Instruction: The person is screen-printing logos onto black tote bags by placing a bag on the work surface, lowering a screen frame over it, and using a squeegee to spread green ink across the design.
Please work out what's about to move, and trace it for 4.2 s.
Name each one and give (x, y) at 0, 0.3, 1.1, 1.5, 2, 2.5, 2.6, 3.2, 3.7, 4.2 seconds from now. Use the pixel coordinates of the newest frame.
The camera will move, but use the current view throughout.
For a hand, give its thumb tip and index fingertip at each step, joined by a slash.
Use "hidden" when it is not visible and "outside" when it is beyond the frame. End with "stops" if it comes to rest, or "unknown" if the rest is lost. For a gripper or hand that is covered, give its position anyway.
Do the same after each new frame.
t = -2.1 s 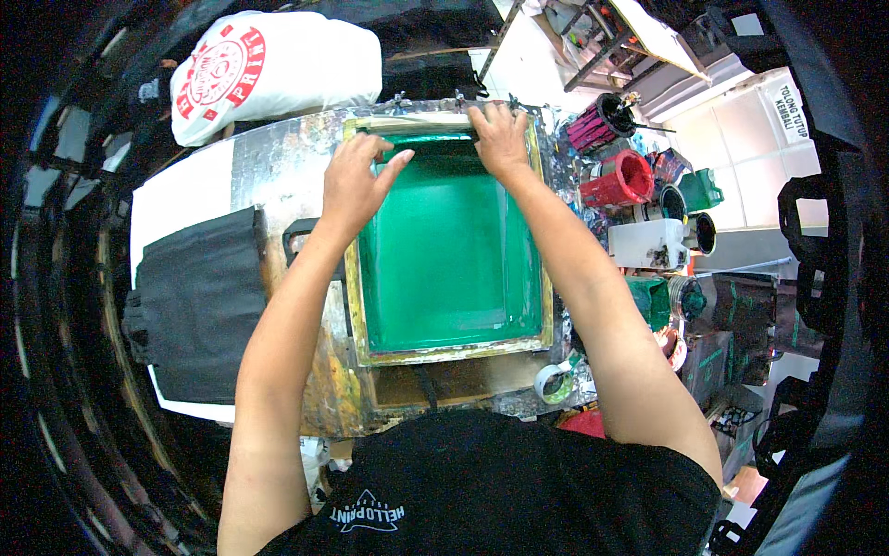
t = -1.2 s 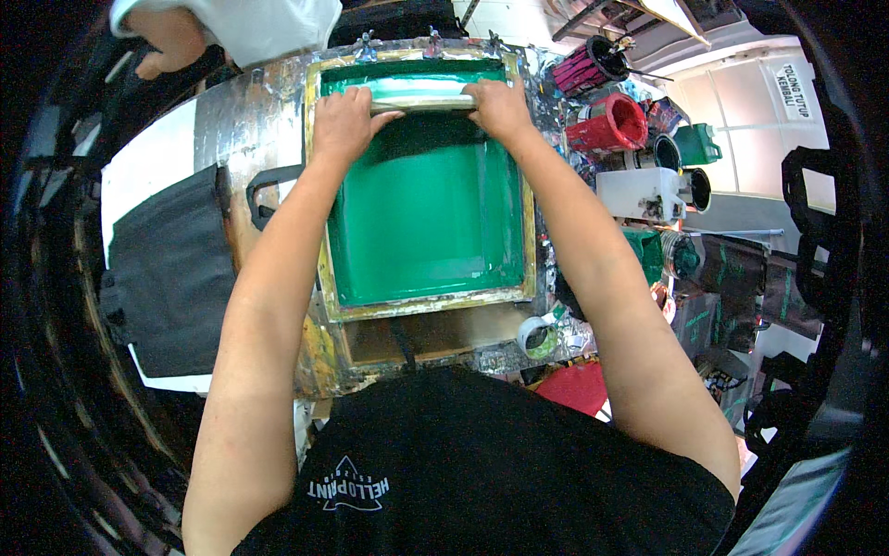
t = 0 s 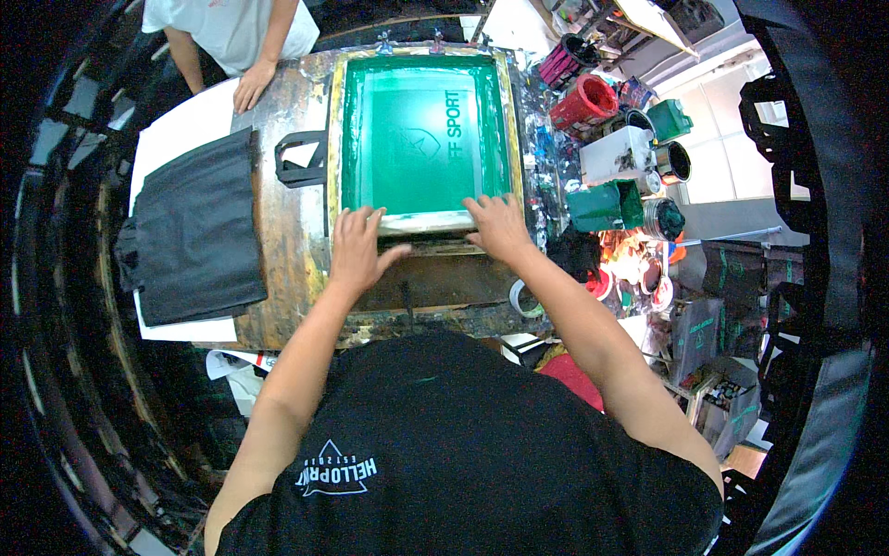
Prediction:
wooden squeegee: (428, 224) (419, 243) (406, 169) (411, 13) outside outside outside outside outside outside
screen frame with green mesh: (424, 146) (424, 146) (425, 121) (429, 52) (440, 21) (414, 28) (417, 30) (427, 22) (413, 38) (418, 37)
black tote bag: (297, 157) (297, 157) (297, 157) (297, 157) (424, 138) (267, 155) (150, 151) (150, 151) (150, 151) hidden
black tote bag: (195, 229) (195, 229) (195, 229) (195, 229) (195, 229) (195, 229) (195, 229) (190, 246) (184, 234) (221, 214)
left hand: (401, 247)/(372, 213) (350, 271)/(321, 237) (320, 208)/(287, 182) (334, 200)/(294, 186) (314, 194)/(308, 198) (193, 233)/(173, 235) (229, 253)/(203, 245) (263, 273)/(238, 260) (215, 266)/(215, 264) (275, 216)/(281, 224)
right hand: (470, 234)/(465, 207) (469, 259)/(457, 235) (464, 182)/(477, 147) outside/(503, 5) outside outside outside outside outside outside

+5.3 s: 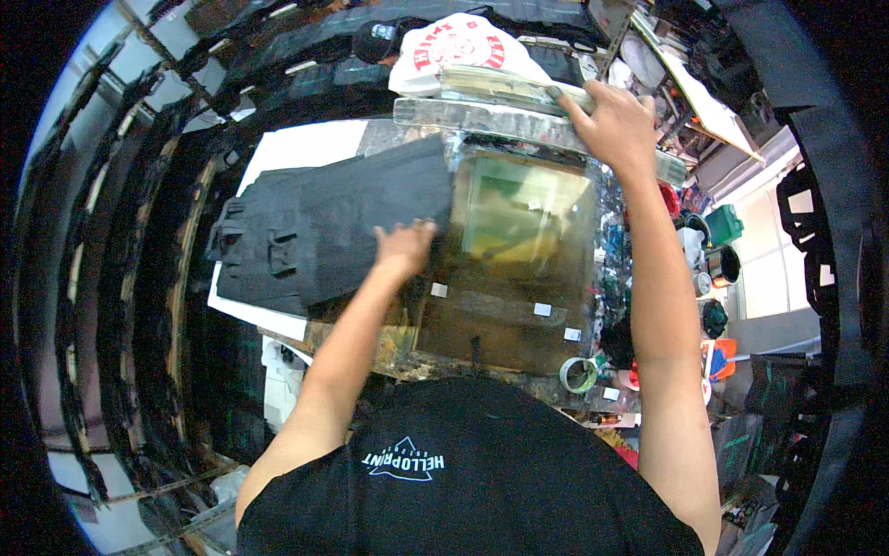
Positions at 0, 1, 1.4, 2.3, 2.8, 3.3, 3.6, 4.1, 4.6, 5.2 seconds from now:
wooden squeegee: (521, 92) (533, 94) (524, 100) (510, 249) (500, 278) (507, 205) (514, 162) (515, 147) (521, 151) (512, 197)
screen frame with green mesh: (525, 129) (537, 135) (531, 140) (516, 215) (515, 220) stops
black tote bag: (368, 220) (512, 229) (513, 233) (409, 204) stops
left hand: (430, 237)/(427, 222) (546, 331)/(548, 281) (549, 340)/(552, 286) (396, 264)/(435, 273) (404, 273)/(434, 285) (402, 275)/(437, 292) (404, 277)/(439, 296) (425, 273)/(425, 303) (509, 154)/(494, 132) (497, 203)/(476, 190)
right hand: (561, 99)/(593, 95) (558, 86)/(595, 106) (556, 98)/(598, 115) (546, 273)/(550, 240) (536, 300)/(541, 269) (540, 225)/(544, 197) (544, 178)/(546, 152) (548, 162)/(546, 138) (554, 170)/(551, 150) (547, 206)/(544, 195)

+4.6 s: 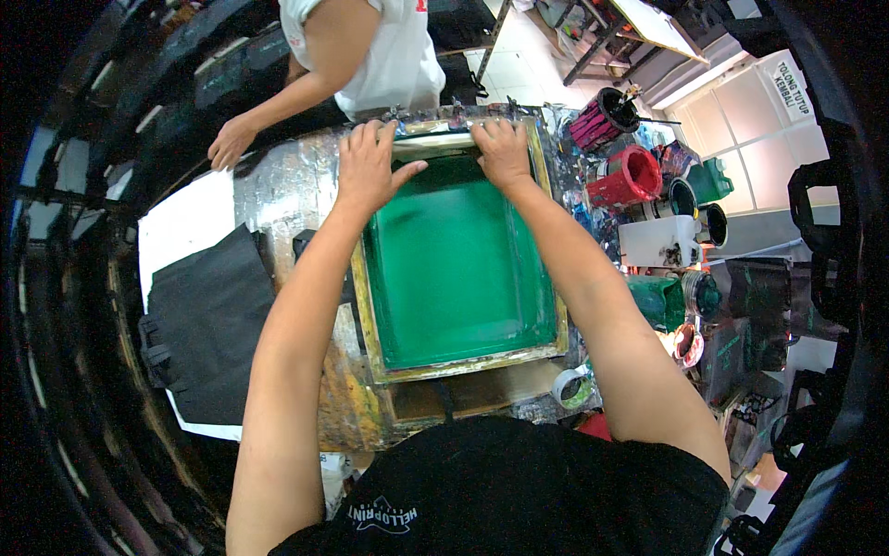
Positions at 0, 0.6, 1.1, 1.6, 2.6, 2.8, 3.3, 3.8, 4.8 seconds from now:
wooden squeegee: (433, 143) (439, 212) (452, 326) (451, 341) (459, 223) (464, 180) (435, 99) (407, 98) (433, 130)
screen frame with green mesh: (456, 253) (456, 253) (456, 253) (456, 253) (461, 223) (457, 187) (453, 146) (419, 139) (444, 157)
black tote bag: (303, 246) (303, 246) (303, 246) (303, 246) (303, 246) (303, 246) (440, 256) (270, 293) (196, 281)
left hand: (419, 160)/(389, 135) (423, 227)/(391, 220) (436, 341)/(407, 336) (421, 368)/(381, 332) (325, 311)/(265, 284) (375, 305)/(327, 293) (332, 302)/(325, 296) (208, 334)/(191, 343) (293, 362)/(264, 349)
right hand: (482, 149)/(472, 126) (488, 207)/(479, 194) (498, 319)/(493, 309) (495, 344)/(492, 325) (504, 236)/(552, 181) (512, 185)/(565, 136) (510, 110)/(557, 66) (522, 107)/(565, 68) (520, 152)/(561, 105)

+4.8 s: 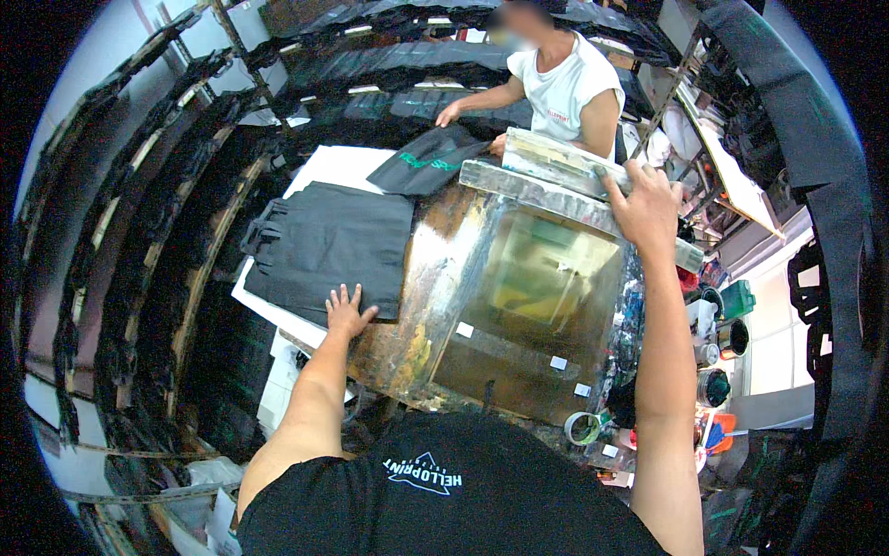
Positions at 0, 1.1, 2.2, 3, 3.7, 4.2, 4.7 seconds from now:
wooden squeegee: (574, 160) (571, 162) (578, 158) (523, 312) (522, 302) (547, 226) (549, 204)
screen frame with green mesh: (567, 199) (566, 204) (575, 190) (546, 278) stops
black tote bag: (333, 250) (422, 280) (541, 287) (449, 242) stops
left hand: (373, 306)/(357, 285) (478, 358)/(464, 315) (563, 389)/(567, 339) (434, 305)/(462, 319) (431, 307)/(457, 325) (432, 313)/(460, 334) (467, 308)/(452, 329)
right hand: (604, 178)/(627, 170) (601, 169)/(627, 162) (605, 148)/(629, 159) (555, 333)/(562, 304) (559, 314)/(557, 302) (575, 245)/(577, 221) (575, 222)/(577, 198)

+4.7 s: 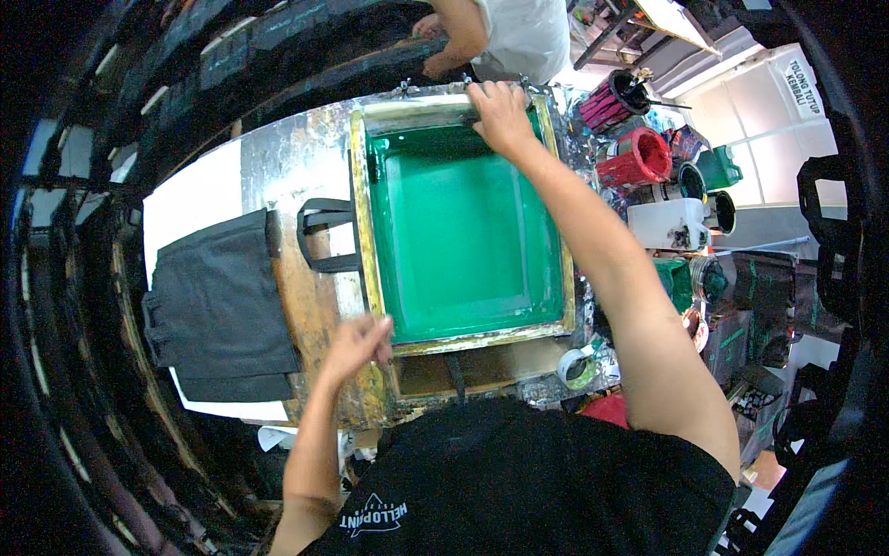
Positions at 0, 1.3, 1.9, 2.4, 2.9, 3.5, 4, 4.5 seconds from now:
wooden squeegee: (431, 111) (459, 263) (463, 316) (466, 331) (467, 201) (450, 120) (433, 89) (456, 89)
screen frame with green mesh: (458, 227) (458, 227) (458, 227) (470, 226) (475, 201) (473, 151) (458, 138) (462, 128)
black tote bag: (326, 235) (326, 235) (326, 235) (326, 235) (326, 235) (460, 221) (296, 247) (230, 192)
black tote bag: (219, 299) (219, 299) (219, 299) (219, 299) (219, 299) (219, 299) (219, 299) (216, 318)
left hand: (390, 321)/(387, 339) (437, 283)/(407, 271) (436, 337)/(402, 302) (403, 348)/(368, 327) (355, 280)/(290, 245) (368, 278)/(361, 276) (206, 313)/(186, 321) (295, 339)/(267, 330)
right hand: (477, 119)/(468, 89) (516, 260)/(507, 246) (512, 308)/(502, 291) (514, 337)/(503, 320) (523, 210)/(559, 139) (526, 126)/(569, 63) (540, 102)/(583, 46) (558, 118)/(593, 65)

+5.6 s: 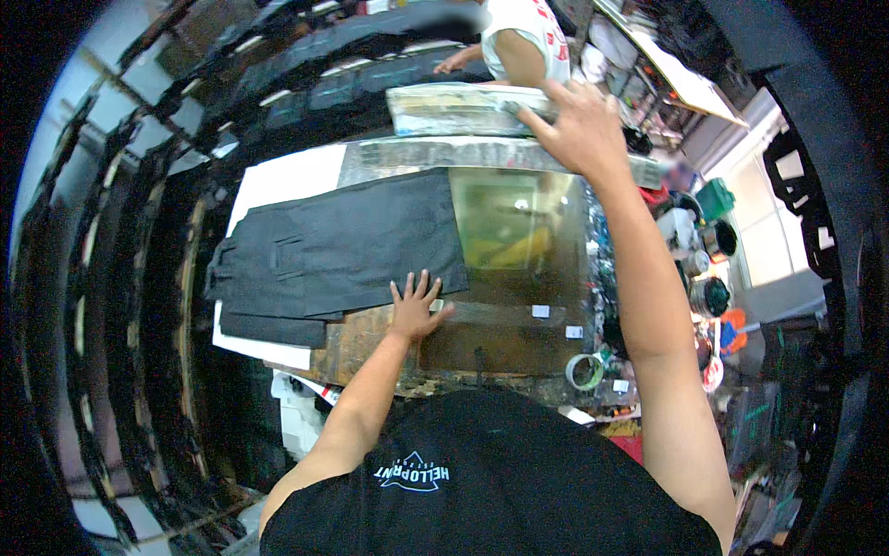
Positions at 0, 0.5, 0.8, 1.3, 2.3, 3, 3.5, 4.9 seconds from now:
wooden squeegee: (479, 110) (487, 112) (486, 113) (485, 138) (490, 288) (497, 171) (496, 151) (500, 174)
screen frame with green mesh: (493, 154) (510, 152) (512, 154) (509, 184) (499, 228) (505, 239) (507, 245) (501, 240)
black tote bag: (378, 240) (448, 242) (497, 244) (395, 220) stops
right hand: (522, 113)/(548, 90) (512, 97)/(555, 99) (513, 101)/(556, 100) (522, 143)/(548, 112) (509, 303)/(504, 273) (518, 178)/(508, 158) (514, 160)/(508, 137) (535, 186)/(533, 173)

